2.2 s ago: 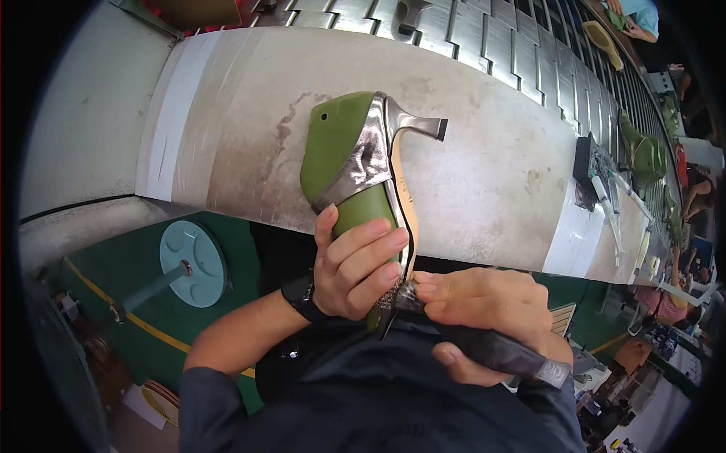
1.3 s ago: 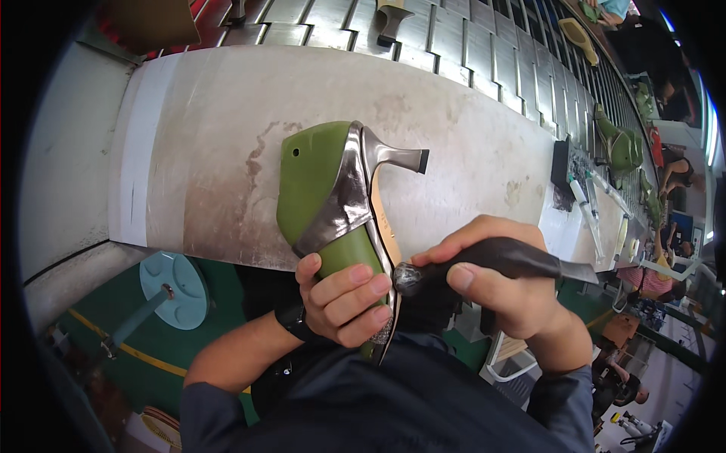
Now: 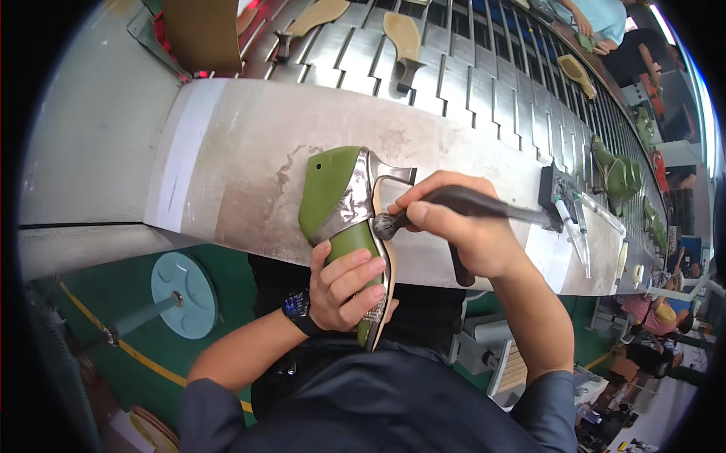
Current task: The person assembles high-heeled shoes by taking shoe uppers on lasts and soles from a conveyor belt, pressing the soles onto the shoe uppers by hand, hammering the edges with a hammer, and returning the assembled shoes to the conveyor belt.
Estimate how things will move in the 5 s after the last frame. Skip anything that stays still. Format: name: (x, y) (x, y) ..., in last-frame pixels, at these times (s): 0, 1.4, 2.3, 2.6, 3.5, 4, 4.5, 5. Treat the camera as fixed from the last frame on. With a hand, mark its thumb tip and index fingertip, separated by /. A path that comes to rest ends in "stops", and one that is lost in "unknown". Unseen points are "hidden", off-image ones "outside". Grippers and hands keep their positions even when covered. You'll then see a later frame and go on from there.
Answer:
green-lasted high-heeled shoe: (349, 221) (343, 349) (375, 326) (387, 354) (499, 94) (516, 88) stops
tan sole with heel: (404, 45) (404, 45) (404, 45) (404, 45) (404, 45) (412, 41) (394, 75) (371, 85)
left hand: (394, 299)/(380, 289) (307, 367)/(292, 289) (354, 276)/(351, 265) (352, 340)/(340, 304) (329, 237)/(326, 213) (337, 249)/(335, 229) (388, 47)/(377, 25) (416, 0)/outside
right hand: (410, 207)/(408, 204) (368, 373)/(383, 357) (399, 370)/(399, 337) (405, 376)/(401, 372) (504, 105)/(496, 102) (422, 66)/(439, 49) (411, 109)/(400, 91) (359, 136)/(371, 113)

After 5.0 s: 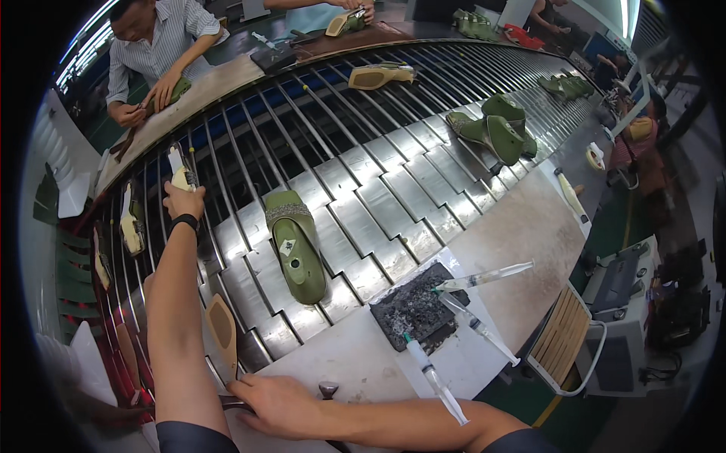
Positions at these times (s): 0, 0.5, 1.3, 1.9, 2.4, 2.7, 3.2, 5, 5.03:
shoe upper on green last: (180, 170) (164, 368) outside outside outside hidden outside hidden hidden
tan sole with heel: (223, 342) (227, 327) (283, 397) (277, 400) (274, 401) (362, 451) outside outside outside
left hand: (199, 185)/(165, 178) (196, 414)/(151, 382) outside outside outside unknown
right hand: (244, 411)/(236, 386) (239, 387)/(235, 370) (332, 445)/(321, 423) (289, 431)/(324, 440) (316, 440)/(318, 430) outside outside outside outside

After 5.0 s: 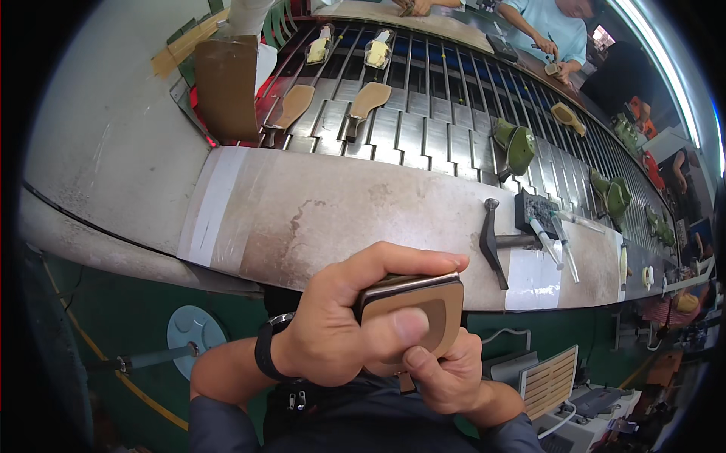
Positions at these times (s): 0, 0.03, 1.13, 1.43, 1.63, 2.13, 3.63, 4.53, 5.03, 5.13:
shoe upper on green last: (397, 285) (395, 287) (404, 269) (388, 269) (379, 280) (328, 312) (371, 220) (319, 262) (310, 262) (309, 262)
tan sole with heel: (417, 326) (416, 329) (455, 268) (442, 274) (403, 326) (319, 354) (347, 285) (335, 290) (326, 286) (326, 286)
left hand: (419, 350)/(439, 259) (419, 347)/(439, 261) (435, 197)/(470, 168) (416, 253)/(443, 176) (369, 298)/(402, 251) (300, 304)/(275, 289) (380, 224)/(374, 198) (308, 189)/(357, 219) (304, 192)/(350, 217) (311, 188)/(351, 211)
right hand: (404, 346)/(388, 352) (402, 347)/(388, 354) (465, 259)/(426, 268) (450, 275)/(412, 281) (416, 334)/(396, 345) (327, 377)/(337, 372) (428, 257)/(423, 242) (345, 268)/(343, 243) (339, 266)/(334, 238) (339, 259)/(331, 231)

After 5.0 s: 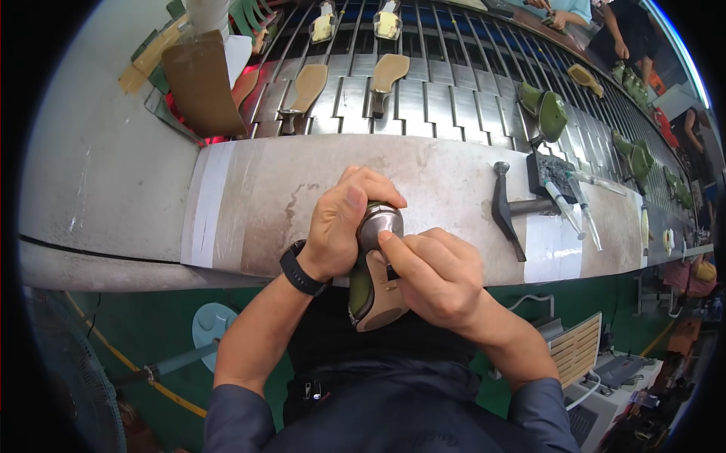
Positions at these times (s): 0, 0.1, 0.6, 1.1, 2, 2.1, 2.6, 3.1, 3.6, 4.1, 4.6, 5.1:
cobbler's hammer: (507, 208) (507, 208) (507, 208) (507, 208) (507, 208) (507, 208) (507, 208) (507, 208) (507, 208) (507, 208) (507, 208) (467, 245)
shoe upper on green last: (363, 258) (362, 258) (377, 238) (378, 244) (373, 228) (363, 232) (361, 232) (348, 230) (343, 230) (346, 230) (384, 223) (384, 221)
tan sole with heel: (383, 281) (383, 281) (406, 246) (405, 250) (391, 214) (371, 210) (364, 257) (352, 259) (349, 262) (353, 261) (392, 241) (400, 234)
left hand: (351, 186)/(396, 204) (358, 181)/(397, 197) (407, 139)/(411, 148) (408, 142)/(409, 150) (331, 143)/(342, 141) (319, 211)/(302, 177) (356, 280)/(344, 231) (360, 281)/(343, 232) (362, 282)/(341, 238) (369, 283)/(344, 237) (393, 252)/(379, 190) (389, 244)/(383, 188)
right hand: (392, 257)/(389, 232) (392, 250)/(384, 224) (401, 202)/(404, 189) (385, 197)/(392, 184) (375, 210)/(393, 183) (385, 217)/(402, 175) (392, 241)/(401, 208) (366, 263)/(360, 212) (363, 259)/(361, 219) (362, 260)/(369, 216) (466, 189)/(477, 164) (482, 251)/(455, 224)

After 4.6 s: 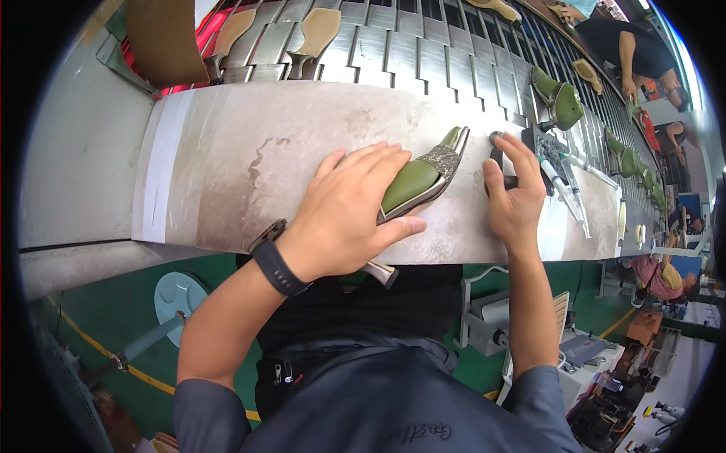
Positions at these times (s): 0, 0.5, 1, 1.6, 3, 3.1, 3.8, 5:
cobbler's hammer: (503, 179) (475, 215) (537, 201) (518, 193) (418, 297) (417, 298) (408, 294) (539, 329)
shoe upper on green last: (406, 187) (405, 185) (416, 184) (419, 178) (384, 184) (383, 184) (379, 174) (393, 183)
tan sole with heel: (414, 208) (422, 201) (438, 190) (431, 191) (392, 210) (391, 209) (388, 200) (436, 175)
left hand: (414, 222)/(403, 149) (408, 211)/(405, 147) (413, 217)/(441, 135) (410, 222)/(444, 139) (368, 184)/(375, 154) (368, 185)/(374, 153) (375, 187)/(373, 140) (455, 217)/(472, 100)
right hand: (487, 159)/(500, 135) (494, 225)/(472, 194) (526, 191)/(520, 163) (483, 174)/(480, 155) (377, 275)/(388, 243) (375, 277)/(386, 244) (369, 275)/(377, 236) (503, 369)/(534, 290)

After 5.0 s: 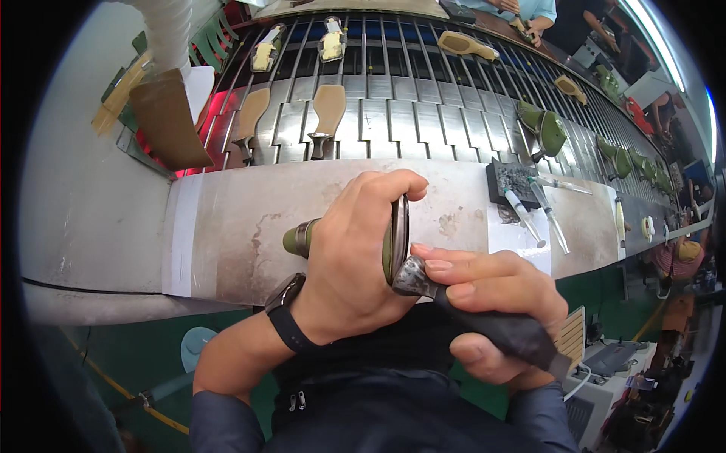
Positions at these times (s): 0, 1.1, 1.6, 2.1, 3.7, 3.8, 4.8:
cobbler's hammer: (490, 324) (400, 322) (366, 328) (377, 387) (302, 210) (301, 211) (311, 283)
shoe upper on green last: (380, 240) (311, 259) (307, 266) hidden (306, 263) (305, 262) (274, 339)
tan sole with heel: (406, 232) (344, 263) (337, 262) hidden (334, 264) (335, 267) (266, 365)
left hand: (427, 257)/(419, 182) (364, 317)/(330, 297) (340, 309)/(331, 299) unknown
right hand: (452, 344)/(457, 290) (400, 318)/(391, 303) (364, 340)/(360, 315) (361, 391)/(354, 367) (319, 236)/(326, 229) (320, 237)/(328, 231) (354, 389)/(341, 329)

